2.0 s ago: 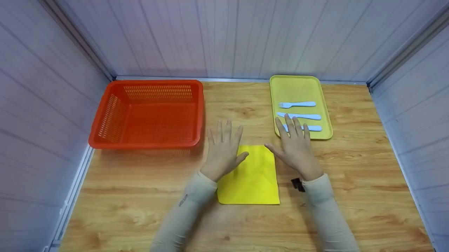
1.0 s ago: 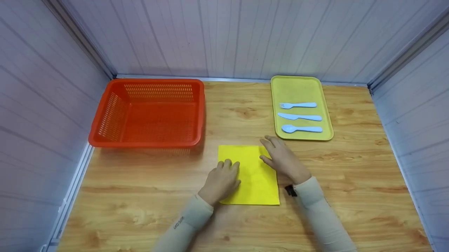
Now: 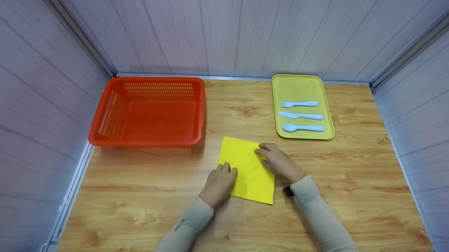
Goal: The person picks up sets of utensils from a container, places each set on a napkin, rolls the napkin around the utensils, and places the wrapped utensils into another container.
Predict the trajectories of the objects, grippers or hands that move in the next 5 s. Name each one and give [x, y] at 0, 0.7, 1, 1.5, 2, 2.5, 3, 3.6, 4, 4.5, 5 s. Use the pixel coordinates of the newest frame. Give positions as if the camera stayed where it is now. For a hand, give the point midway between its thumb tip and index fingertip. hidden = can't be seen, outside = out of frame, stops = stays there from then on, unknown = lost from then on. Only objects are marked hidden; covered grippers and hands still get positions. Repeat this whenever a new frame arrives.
yellow napkin: [247, 170] [246, 157] [245, 152] [246, 149] stops
white plastic spoon: [303, 128] [303, 128] [303, 128] [303, 128] [303, 128] [303, 128] [299, 127] [298, 127] [297, 125] [277, 126] [257, 128]
left hand: [229, 174] [227, 160] [230, 154] [230, 150] [230, 151] [247, 148] [275, 142] [279, 142] [276, 143] [250, 145] [232, 149]
right hand: [257, 154] [258, 149] [260, 147] [261, 146] [261, 146] [275, 137] [296, 126] [299, 126] [297, 124] [277, 126] [254, 128]

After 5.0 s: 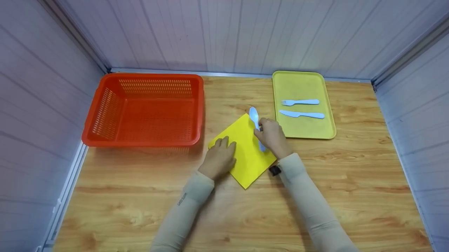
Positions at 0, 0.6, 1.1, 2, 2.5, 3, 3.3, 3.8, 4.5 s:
white plastic spoon: [257, 127] [242, 132] stops
white plastic knife: [302, 114] [302, 114] [302, 114] [302, 114] [302, 114] [299, 114] [299, 114] [299, 114] [277, 115]
left hand: [232, 149] [230, 152] [230, 152] [231, 149] [260, 143] [282, 142] [283, 142] [282, 142] [256, 144]
right hand: [255, 127] [241, 131] [238, 131] [239, 128] [272, 116] [298, 113] [298, 114] [300, 113] [278, 116]

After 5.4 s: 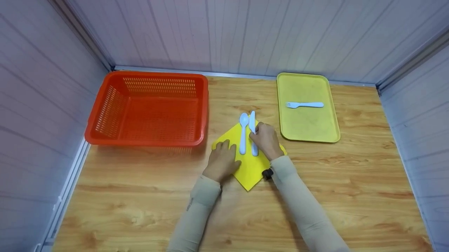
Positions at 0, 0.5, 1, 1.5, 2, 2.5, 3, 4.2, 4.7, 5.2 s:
white plastic fork: [305, 105] [305, 105] [305, 105] [305, 105] [305, 105] [302, 104] [301, 105] [266, 124] [256, 130] [256, 131]
left hand: [235, 153] [234, 153] [234, 154] [235, 153] [256, 147] [284, 144] [285, 145] [233, 150] stops
right hand: [253, 132] [249, 131] [249, 131] [250, 130] [275, 119] [300, 104] [302, 104] [263, 123] [253, 130] [254, 131]

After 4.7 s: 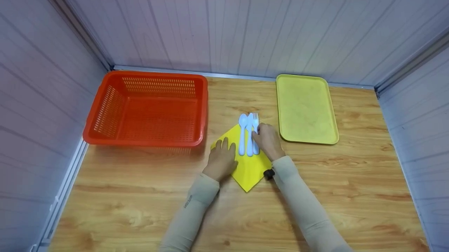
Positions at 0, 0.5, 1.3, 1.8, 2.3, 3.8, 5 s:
yellow napkin: [247, 153] [247, 153] [247, 153] [247, 153] [248, 154] [248, 143] [249, 143]
left hand: [233, 151] [232, 151] [233, 159] [230, 166] [228, 167] [224, 146] [237, 145]
right hand: [252, 131] [253, 132] [259, 146] [261, 167] [260, 168] [267, 152] [260, 144]

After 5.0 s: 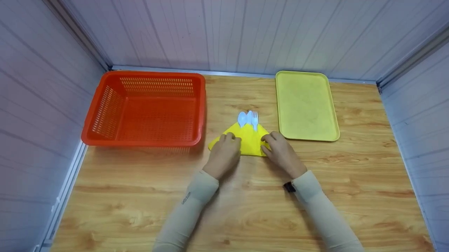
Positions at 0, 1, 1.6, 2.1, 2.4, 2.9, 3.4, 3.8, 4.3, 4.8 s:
left hand: [235, 143] [251, 153] [251, 153] [251, 153] [250, 153] [250, 153] [250, 153] stops
right hand: [259, 142] [258, 146] [263, 138] [264, 139] [263, 142] [264, 142] [264, 145] [257, 142] [252, 141] [249, 144]

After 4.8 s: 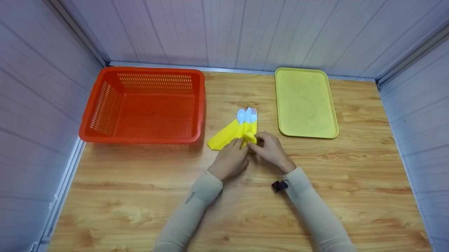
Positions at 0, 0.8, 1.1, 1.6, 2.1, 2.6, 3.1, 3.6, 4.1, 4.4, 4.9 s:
left hand: [246, 150] [234, 157] [243, 156] [239, 158] [240, 154] [232, 150] [222, 138] [217, 139] [226, 141] [231, 143] [235, 144]
right hand: [248, 141] [247, 144] [245, 143] [245, 144] [239, 143] [238, 144] [237, 144] [237, 143] [237, 143] [237, 143] [239, 139]

